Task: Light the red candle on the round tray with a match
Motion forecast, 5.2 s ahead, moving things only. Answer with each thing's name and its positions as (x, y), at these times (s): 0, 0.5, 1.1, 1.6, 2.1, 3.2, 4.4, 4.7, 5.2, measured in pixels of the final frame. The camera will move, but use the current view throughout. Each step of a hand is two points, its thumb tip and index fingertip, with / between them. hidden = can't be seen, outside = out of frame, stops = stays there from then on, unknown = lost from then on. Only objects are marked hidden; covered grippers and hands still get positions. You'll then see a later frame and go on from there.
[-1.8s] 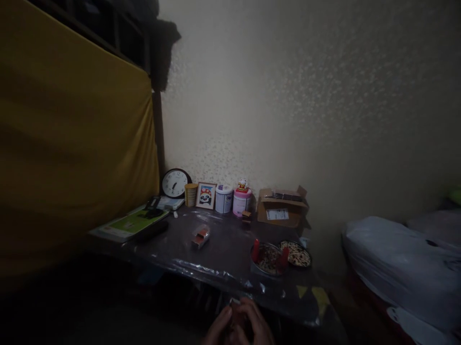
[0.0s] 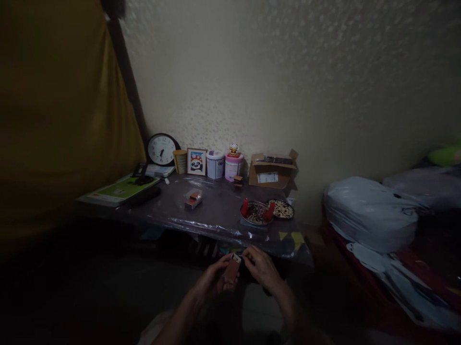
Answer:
small brown matchbox: (232, 269) (233, 274) (231, 269) (230, 265) (230, 261) (229, 257) stops
left hand: (229, 263)/(235, 254) (230, 266)/(239, 257) (228, 262)/(236, 254) (226, 260)/(234, 251) (224, 256)/(231, 246) (224, 255)/(229, 244) (221, 252)/(228, 245) (225, 256)/(229, 248) (225, 256)/(227, 249)
right hand: (247, 257)/(243, 260) (240, 260)/(237, 263) (243, 256)/(242, 261) (244, 250)/(243, 251) (243, 251)/(241, 250) (233, 267)/(234, 247) (235, 263)/(235, 251) (235, 263)/(235, 253) (242, 252)/(240, 249)

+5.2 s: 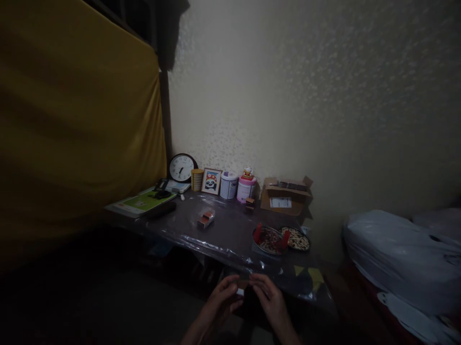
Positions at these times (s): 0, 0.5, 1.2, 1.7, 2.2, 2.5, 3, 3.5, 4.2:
small brown matchbox: (241, 287) (243, 286) (241, 278) (231, 277) (239, 280) (240, 279) (207, 306) (203, 304) (204, 303)
wooden matchstick: hidden (251, 277) (253, 270) (269, 263) (253, 275) (259, 273) (276, 256) (278, 247) (273, 238)
left hand: (235, 286)/(237, 278) (237, 288)/(238, 282) (237, 277)/(239, 277) (229, 276)/(232, 275) (236, 279)/(237, 276) (236, 280)/(236, 275) (206, 299)/(211, 294) (199, 301)/(208, 292) (200, 298)/(204, 294)
right hand: (254, 284)/(251, 280) (256, 280)/(253, 279) (261, 274)/(256, 273) (276, 268)/(271, 266) (264, 283)/(258, 280) (266, 280)/(259, 276) (284, 260)/(280, 262) (285, 252)/(281, 253) (277, 240)/(275, 240)

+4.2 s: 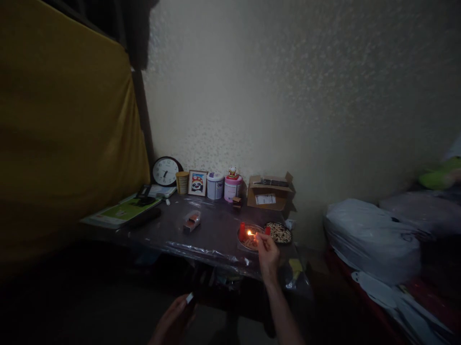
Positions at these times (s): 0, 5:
small brown matchbox: (188, 306) (227, 277)
left hand: (183, 302)/(188, 297) (225, 280)/(227, 277)
right hand: (258, 237)/(257, 237) (235, 275)/(233, 271)

